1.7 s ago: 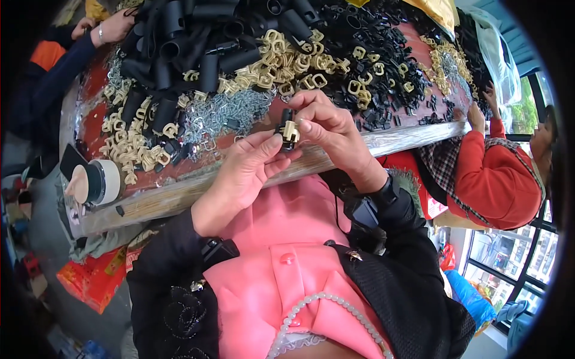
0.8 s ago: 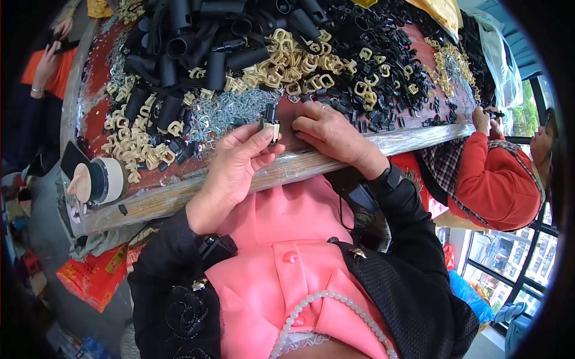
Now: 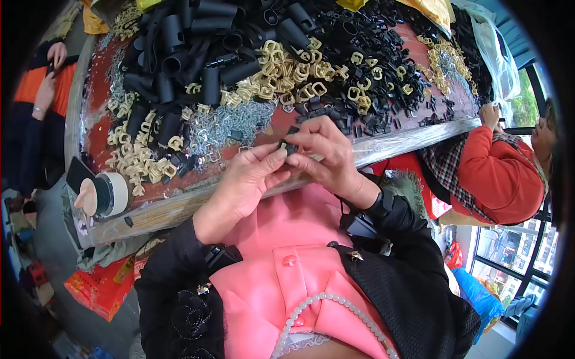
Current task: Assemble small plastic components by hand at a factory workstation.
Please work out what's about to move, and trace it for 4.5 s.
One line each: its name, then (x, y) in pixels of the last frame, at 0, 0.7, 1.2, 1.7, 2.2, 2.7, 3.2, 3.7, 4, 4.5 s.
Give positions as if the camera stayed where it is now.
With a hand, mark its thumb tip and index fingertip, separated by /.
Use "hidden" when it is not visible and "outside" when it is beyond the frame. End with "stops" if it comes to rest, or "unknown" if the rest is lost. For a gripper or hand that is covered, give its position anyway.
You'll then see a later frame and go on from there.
black lock core with beige insert: (287, 144) (281, 143) (270, 136) (277, 147) (280, 164) hidden hidden hidden hidden hidden
black tube handle with strap: hidden (336, 29) (334, 64) (327, 136) (308, 163) (300, 169) (305, 174) (308, 168) (320, 169) hidden
left hand: (278, 152)/(287, 146) (273, 149)/(281, 146) (262, 141)/(269, 131) (271, 148)/(276, 135) (284, 163)/(283, 153) (281, 165)/(281, 158) (288, 165)/(284, 144) (298, 172)/(296, 145) (307, 172)/(303, 148) (304, 151)/(304, 137)
right hand: (291, 157)/(292, 137) (333, 39)/(345, 33) (346, 69)/(336, 56) (337, 125)/(318, 122) (318, 144)/(304, 140) (309, 150)/(298, 150) (316, 204)/(274, 152) (311, 190)/(289, 149) (325, 182)/(304, 160) (396, 222)/(397, 207)

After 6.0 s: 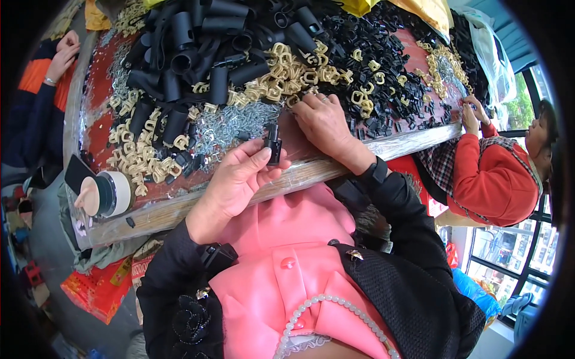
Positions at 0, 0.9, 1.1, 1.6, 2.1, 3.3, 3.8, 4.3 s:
black plastic lock core: (272, 146) (271, 147) (267, 144) (261, 144) (257, 140) (225, 137) (218, 138) hidden
left hand: (266, 150)/(275, 143) (270, 155)/(275, 147) (274, 155)/(276, 148) (284, 152)/(280, 147) (281, 139)/(279, 135) (244, 130)/(245, 134) (236, 131)/(238, 135) unknown
right hand: (300, 116)/(300, 110) (302, 110)/(305, 104) (303, 111)/(306, 106) (304, 113)/(307, 108) (286, 136)/(286, 139) (254, 129)/(257, 139) (254, 123)/(255, 120) (265, 144)/(264, 135)

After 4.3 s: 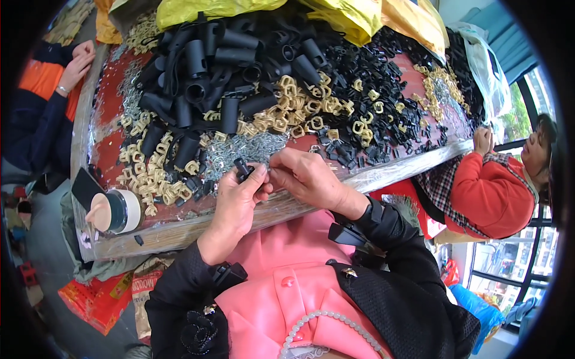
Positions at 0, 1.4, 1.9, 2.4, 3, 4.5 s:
black plastic lock core: hidden (299, 187) (303, 193) (293, 186) (294, 185) (284, 161)
right hand: (275, 173)/(275, 164) (308, 197)/(307, 191) (307, 210)/(309, 205) (331, 168)/(332, 164) (315, 153)/(318, 147) (307, 168)/(303, 161)

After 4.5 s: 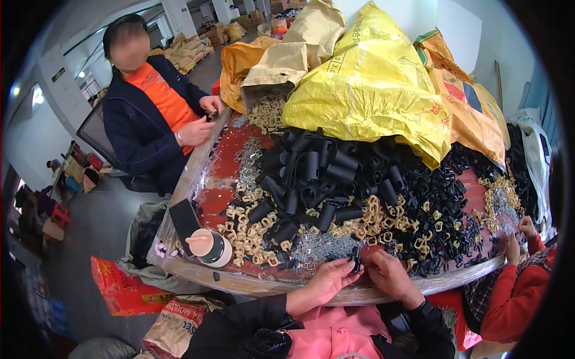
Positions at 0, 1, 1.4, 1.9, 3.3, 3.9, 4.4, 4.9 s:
black plastic lock core: (355, 260) (359, 269) (359, 270) (359, 273) (360, 269) (361, 269) (363, 272) (352, 265)
beige plastic insert: hidden hidden (399, 247) (399, 247) (391, 257) (378, 265) (364, 278) (355, 268)
left hand: (350, 264)/(358, 261) (351, 270)/(358, 267) (348, 270)/(356, 271) (350, 274)/(359, 276) (354, 271)/(361, 271) (355, 271)/(362, 271) (355, 275)/(362, 273) (348, 265)/(354, 265)
right hand: (371, 269)/(369, 263) (375, 268)/(377, 271) (371, 271)/(370, 273) (365, 281)/(369, 280) (391, 258)/(394, 253) (384, 261)/(381, 263) (368, 273)/(368, 272) (373, 271)/(375, 265)

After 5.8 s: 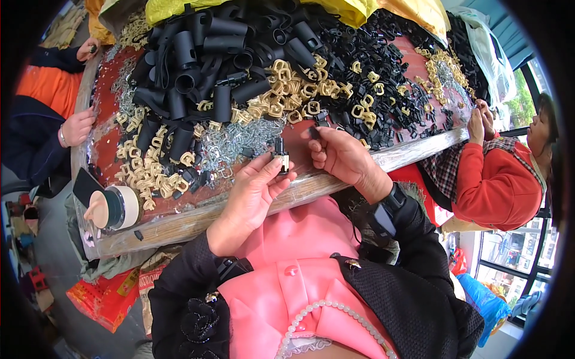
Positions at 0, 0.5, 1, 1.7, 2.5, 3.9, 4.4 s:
black plastic lock core: (280, 156) (266, 153) (232, 161) (260, 160) (263, 165) (252, 151) (252, 166)
beige plastic insert: (285, 162) (270, 159) (235, 167) (261, 167) hidden hidden (237, 175)
small black clip: (314, 133) hidden hidden (271, 177) hidden hidden hidden
black tube handle with strap: (251, 91) (251, 91) (251, 91) (251, 91) (251, 91) (261, 131) (291, 153)
left hand: (275, 160)/(282, 156) (261, 158)/(269, 154) (225, 165)/(234, 158) (257, 168)/(261, 153) (262, 165)/(274, 160) (240, 158)/(248, 145) (247, 173)/(253, 156)
right hand: (319, 136)/(308, 136) (304, 160)/(302, 153) (281, 167)/(276, 157) (275, 177)/(278, 180) (274, 172)/(269, 156) (262, 130)/(257, 118) (286, 154)/(281, 145)

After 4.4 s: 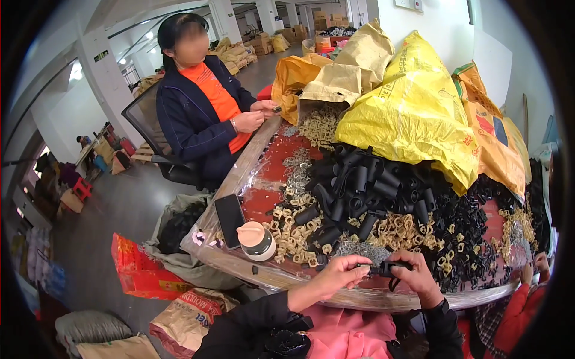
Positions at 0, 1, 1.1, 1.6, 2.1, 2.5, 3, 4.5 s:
black tube handle with strap: (396, 268) (383, 279) (385, 278) (390, 281) (406, 292) hidden hidden hidden
left hand: (367, 270)/(372, 263) (377, 281)/(375, 262) (377, 282)/(374, 259) (382, 284)/(385, 262) (388, 292)/(390, 272) (406, 289)/(407, 278) (407, 288)/(409, 281) (385, 276)/(383, 274)
right hand: (393, 268)/(392, 263) (392, 271)/(386, 268) (389, 276)/(384, 266) (397, 293)/(381, 261) (415, 286)/(398, 281) outside/(450, 358) (471, 278)/(474, 272) (388, 274)/(385, 277)

